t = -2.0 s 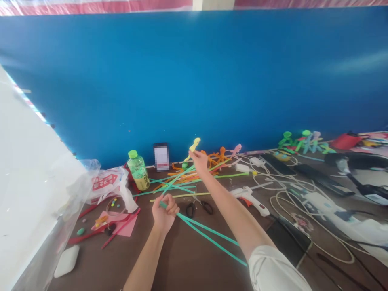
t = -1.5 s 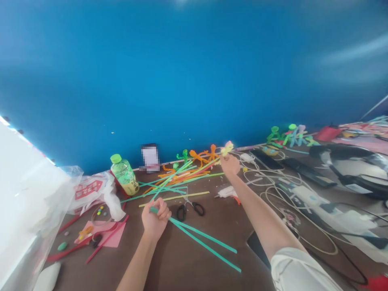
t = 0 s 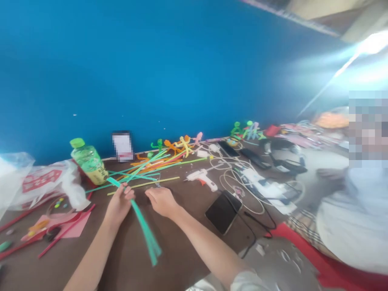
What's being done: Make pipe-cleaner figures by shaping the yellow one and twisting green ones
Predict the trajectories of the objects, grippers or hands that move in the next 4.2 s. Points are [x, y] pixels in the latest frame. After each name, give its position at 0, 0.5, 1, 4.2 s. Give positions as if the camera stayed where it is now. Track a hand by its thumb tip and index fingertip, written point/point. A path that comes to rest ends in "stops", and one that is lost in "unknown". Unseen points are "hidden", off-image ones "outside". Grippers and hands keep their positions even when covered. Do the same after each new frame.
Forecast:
pair of teal-green pipe cleaners: [135, 207] [139, 228] [142, 185] [166, 182]
left hand: [125, 186]/[126, 186] [133, 190]/[132, 190] [140, 175]/[143, 176] unknown
right hand: [150, 195]/[145, 195] [124, 193]/[105, 189] [102, 226]/[88, 226] [162, 177]/[158, 177]

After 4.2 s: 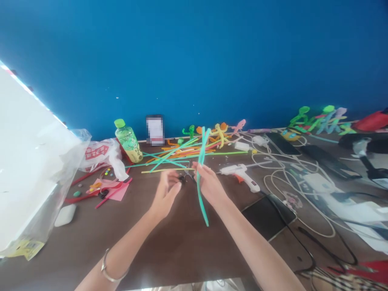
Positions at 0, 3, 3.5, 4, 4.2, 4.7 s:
pair of teal-green pipe cleaners: [199, 171] [191, 175] [185, 177] [186, 176] [185, 174] [187, 173]
right hand: [195, 165]/[191, 165] [189, 174]/[189, 180] [184, 180]/[184, 178] [187, 177]/[188, 178] [188, 176]/[188, 176] [190, 177]/[187, 175]

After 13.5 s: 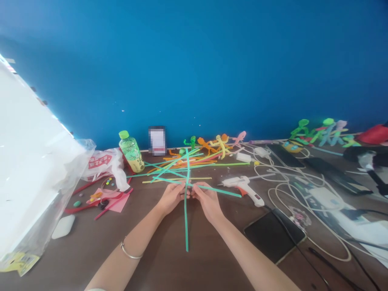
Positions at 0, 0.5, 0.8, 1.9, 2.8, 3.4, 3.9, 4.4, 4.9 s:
pair of teal-green pipe cleaners: [187, 185] [186, 187] [185, 185] [184, 185] [185, 190] [187, 188] [196, 198] [202, 201] [184, 187]
left hand: [186, 183]/[192, 183] [185, 183]/[190, 183] [184, 182]/[186, 179] [183, 184]/[183, 182] [183, 191]/[186, 187] [185, 186]/[182, 183] [193, 197]/[192, 196] [201, 202]/[200, 204] [185, 185]/[183, 184]
right hand: [195, 185]/[194, 186] [193, 187]/[192, 187] [192, 187]/[192, 186] [194, 186]/[193, 187] [192, 190]/[191, 191] [193, 184]/[189, 192] [199, 190]/[198, 189] [199, 195]/[202, 189] [186, 188]/[184, 191]

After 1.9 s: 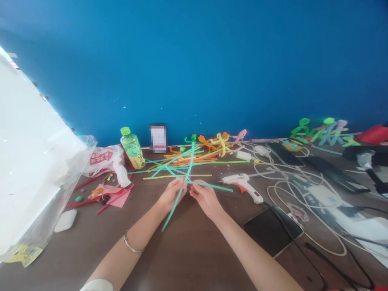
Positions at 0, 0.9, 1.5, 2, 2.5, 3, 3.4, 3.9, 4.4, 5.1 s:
pair of teal-green pipe cleaners: [186, 181] [186, 186] [188, 184] [197, 194] [203, 197] [185, 183] [187, 183] [185, 179] [186, 182] [189, 185]
left hand: [184, 180]/[184, 178] [184, 187]/[187, 183] [187, 182]/[184, 180] [194, 193]/[193, 192] [202, 198]/[201, 200] [186, 181]/[184, 181] [187, 181]/[186, 181] [183, 178]/[182, 180] [184, 180]/[185, 184] [187, 183]/[185, 183]
right hand: [195, 183]/[194, 184] [193, 186]/[192, 187] [194, 181]/[190, 189] [200, 186]/[199, 186] [200, 191]/[203, 186] [187, 184]/[185, 187] [200, 194]/[191, 197] [197, 183]/[189, 183] [182, 189]/[183, 188] [197, 189]/[195, 190]

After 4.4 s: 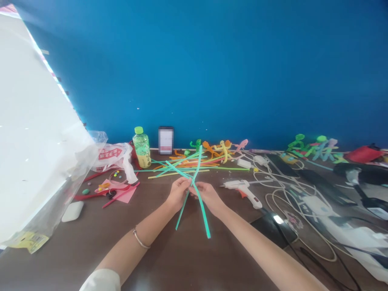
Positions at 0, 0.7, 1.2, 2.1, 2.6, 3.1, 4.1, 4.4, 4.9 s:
pair of teal-green pipe cleaners: [193, 183] [195, 186] [193, 184] [201, 191] [192, 182] [191, 181] [196, 184] [196, 188] [202, 179]
left hand: [192, 180]/[191, 184] [194, 184]/[191, 183] [193, 181]/[189, 183] [200, 188]/[196, 189] [191, 180]/[188, 181] [191, 181]/[188, 182] [194, 184]/[195, 181] [195, 186]/[197, 185] [193, 178]/[197, 173]
right hand: [189, 189]/[189, 188] [203, 190]/[200, 191] [203, 191]/[201, 194] [204, 185]/[206, 188] [193, 189]/[193, 193] [193, 185]/[192, 193] [199, 183]/[196, 188] [197, 188]/[196, 186] [205, 181]/[204, 182]

